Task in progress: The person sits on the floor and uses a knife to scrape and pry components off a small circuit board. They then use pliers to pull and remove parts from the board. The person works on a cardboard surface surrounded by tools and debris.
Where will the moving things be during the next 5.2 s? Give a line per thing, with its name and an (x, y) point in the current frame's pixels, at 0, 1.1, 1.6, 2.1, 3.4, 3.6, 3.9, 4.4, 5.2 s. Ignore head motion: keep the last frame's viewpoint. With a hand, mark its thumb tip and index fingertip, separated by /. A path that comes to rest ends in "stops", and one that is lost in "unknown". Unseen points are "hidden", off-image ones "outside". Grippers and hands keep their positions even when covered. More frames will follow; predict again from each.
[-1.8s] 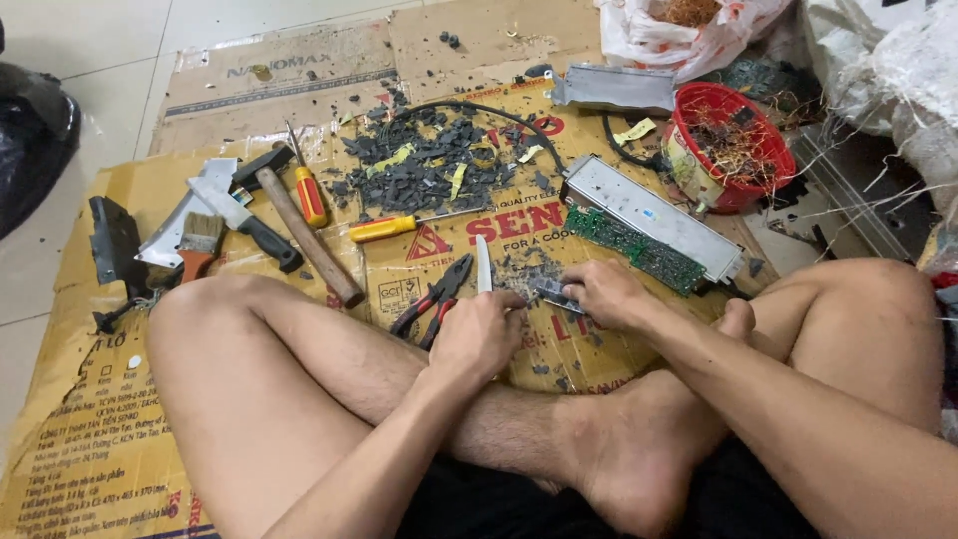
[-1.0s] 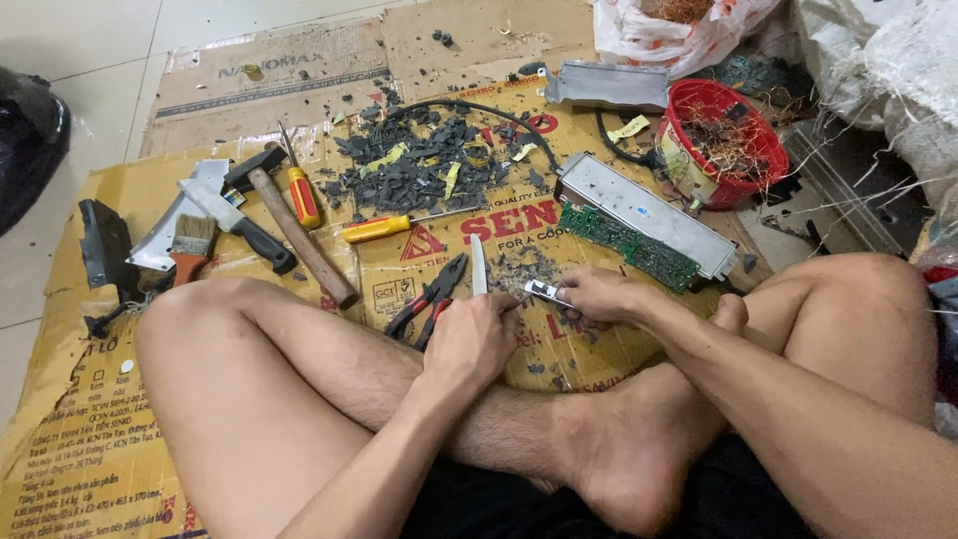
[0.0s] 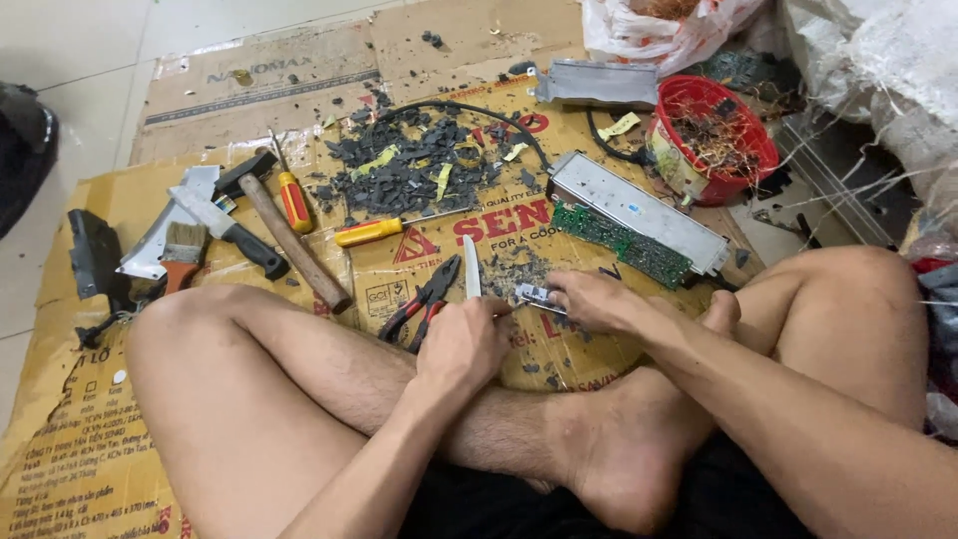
small silver metal component: (539, 298) (541, 297) (540, 294) (548, 263) (515, 313) (515, 311) (518, 307) (526, 300) (558, 273)
orange-handled screwdriver: (513, 305) hidden hidden hidden (476, 271) stops
left hand: (508, 328)/(518, 319) (511, 315)/(520, 313) (504, 305)/(515, 304) (497, 282)/(499, 276) (508, 300)/(501, 302) (510, 297)/(504, 305) (517, 300)/(518, 321) (519, 298)/(515, 314) (547, 280)/(540, 293)
right hand: (559, 299)/(551, 302) (553, 280)/(547, 290) (561, 257)/(538, 282) (556, 265)/(557, 270) (523, 304)/(521, 306) (528, 300)/(524, 303) (529, 298)/(523, 303) (532, 305)/(531, 317) (567, 263)/(566, 272)

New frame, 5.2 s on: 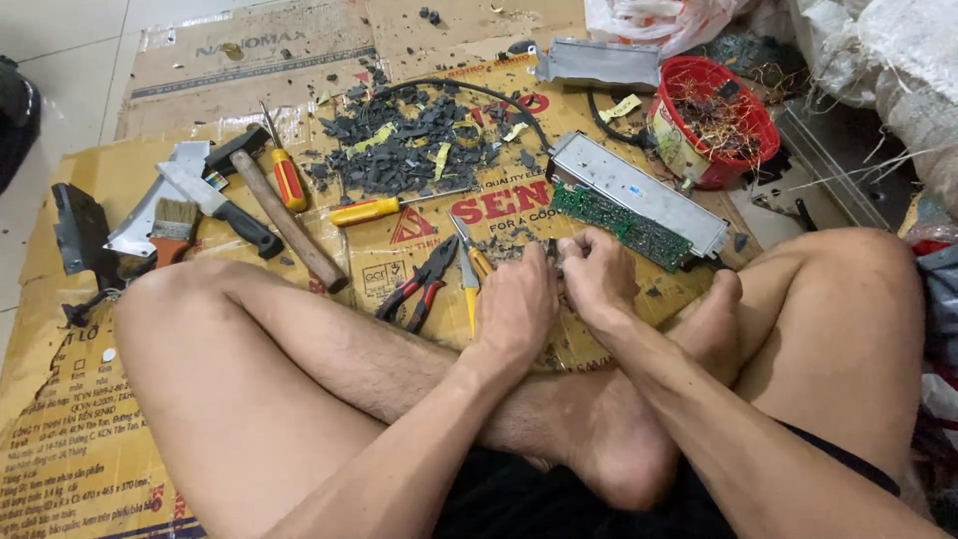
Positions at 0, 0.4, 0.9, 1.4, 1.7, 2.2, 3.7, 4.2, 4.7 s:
small silver metal component: (554, 258) (558, 275) (526, 256) (541, 259) (543, 267) (540, 269) stops
small black plastic piece: hidden (596, 253) (581, 239) (602, 250) stops
left hand: (544, 264)/(537, 277) (533, 287)/(530, 297) (499, 274)/(506, 272) (529, 297)/(532, 301) (515, 282)/(485, 267) (519, 302)/(501, 323) (530, 309)/(531, 323) (532, 310)/(535, 312) (531, 316)/(527, 325)
right hand: (563, 248)/(562, 257) (607, 214)/(605, 227) (564, 234)/(573, 237) (530, 276)/(543, 273) (541, 287)/(561, 279) (576, 282)/(587, 289) (540, 285)/(558, 298) (559, 286)/(573, 301) (572, 298)/(582, 302)

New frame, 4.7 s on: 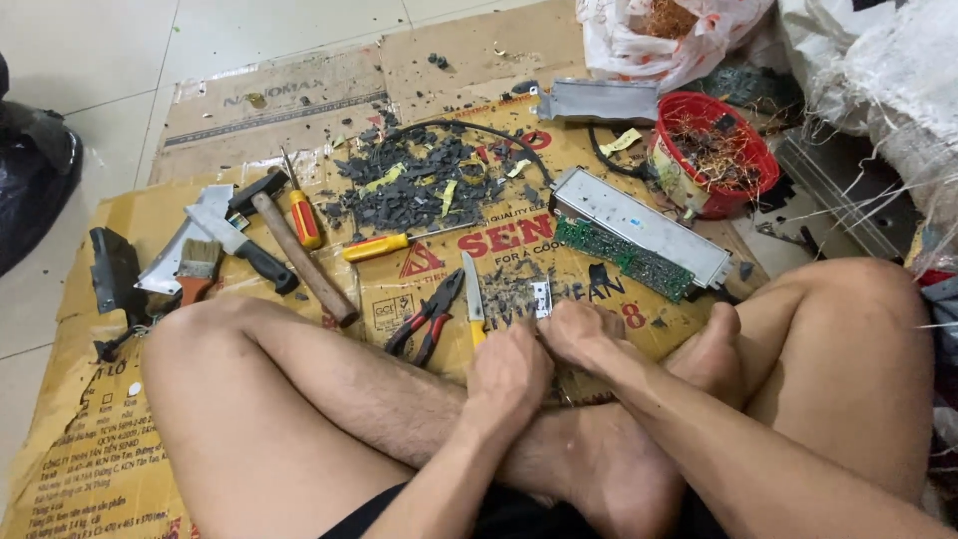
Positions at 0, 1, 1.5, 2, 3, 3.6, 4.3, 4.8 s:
small silver metal component: (540, 299) (546, 300) (553, 297) (552, 297) (550, 297) (545, 291) (572, 260) (556, 268)
red and black pliers: (430, 314) (430, 314) (430, 314) (430, 314) (430, 314) (430, 314) (446, 303) (494, 294)
left hand: (533, 345)/(530, 354) (534, 343)/(541, 339) (539, 331)/(541, 336) (536, 343)/(540, 331) (543, 332)/(549, 340) (527, 322)/(535, 319) (450, 313)/(428, 308) (482, 313)/(486, 290)
right hand: (578, 323)/(587, 327) (564, 327)/(566, 317) (543, 328)/(564, 333) (570, 314)/(589, 309) (546, 326)/(570, 333) (538, 326)/(561, 331) (564, 291)/(558, 305) (542, 297)/(550, 293)

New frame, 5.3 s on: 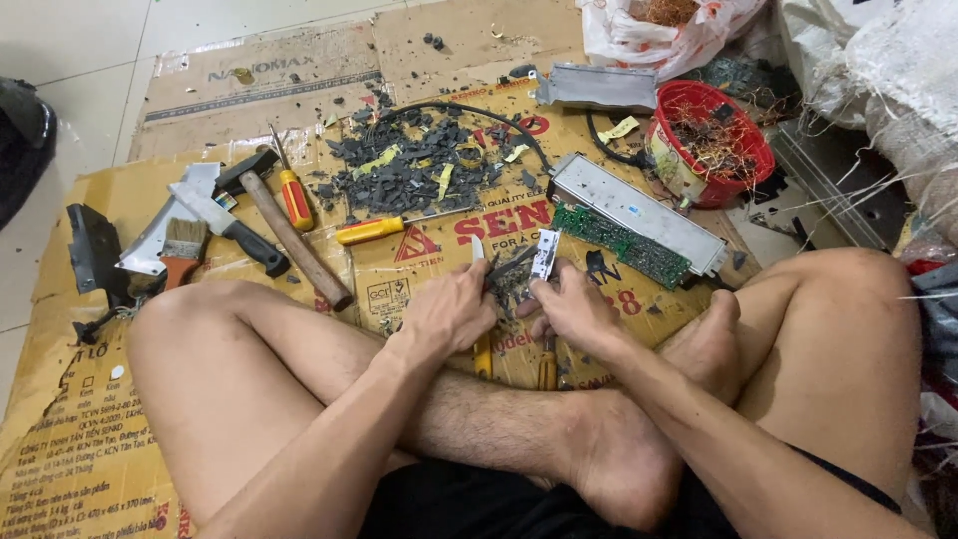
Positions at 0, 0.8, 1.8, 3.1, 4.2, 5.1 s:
small silver metal component: (545, 255) (550, 255) (543, 243) (570, 269) (595, 250) (546, 306)
red and black pliers: (491, 279) (496, 284) (491, 278) (439, 286) stops
orange-handled screwdriver: (546, 362) (546, 362) (546, 362) (530, 312) hidden hidden
left hand: (487, 300)/(483, 284) (486, 302)/(487, 286) (482, 301)/(481, 289) (543, 351)/(523, 335) (494, 299)/(496, 300) (507, 320)/(500, 317)
right hand: (535, 286)/(540, 280) (533, 280)/(540, 278) (550, 258)/(538, 276) (558, 286)/(560, 297) (585, 253)/(588, 247) (553, 313)/(558, 306)

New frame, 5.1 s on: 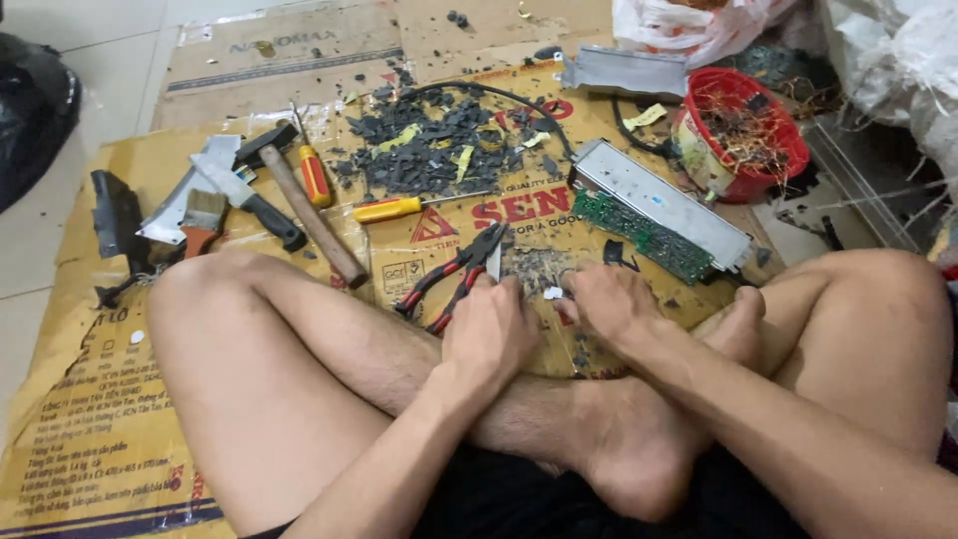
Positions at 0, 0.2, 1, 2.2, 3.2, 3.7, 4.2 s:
left hand: (522, 309)/(514, 305) (521, 316)/(530, 312) (529, 318)/(527, 330) (526, 317)/(538, 310) (529, 308)/(543, 305) (523, 309)/(543, 301) (530, 319)/(544, 316)
right hand: (567, 304)/(572, 297) (557, 304)/(568, 296) (561, 312)/(566, 315) (561, 308)/(564, 312) (562, 308)/(562, 311) (563, 310)/(564, 316) (583, 296)/(572, 281)

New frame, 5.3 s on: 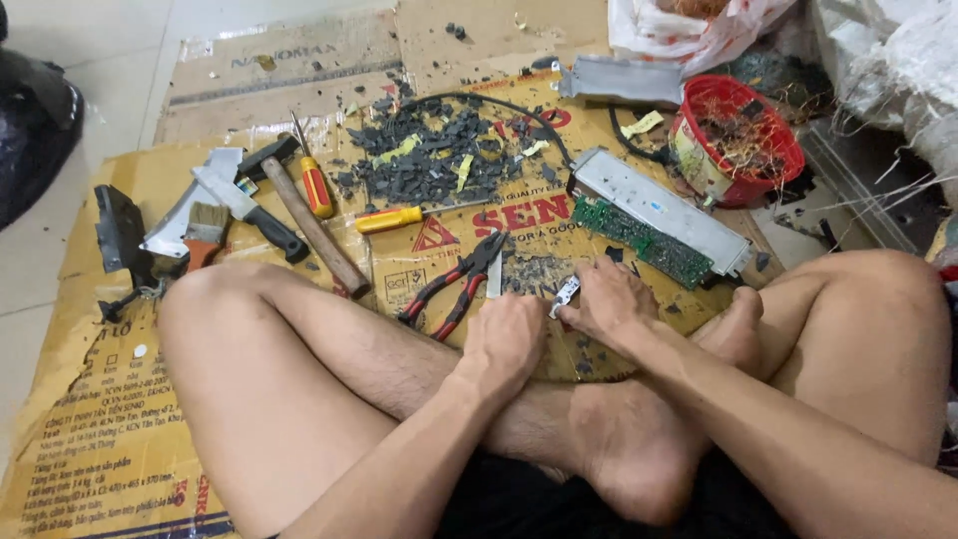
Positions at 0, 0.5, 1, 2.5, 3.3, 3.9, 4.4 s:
small silver metal component: (566, 295) (561, 285) (563, 280) (562, 280) (563, 273) (567, 272) (558, 280)
left hand: (525, 318)/(538, 322) (532, 319)/(534, 326) (528, 316)/(537, 331) (526, 317)/(536, 322) (539, 316)/(555, 308) (552, 311)/(555, 303) (537, 320)/(544, 324)
right hand: (560, 306)/(582, 283) (555, 302)/(572, 272) (557, 297)/(571, 268) (558, 298)/(570, 269) (561, 303)/(577, 260) (567, 290)/(570, 249) (551, 302)/(568, 269)

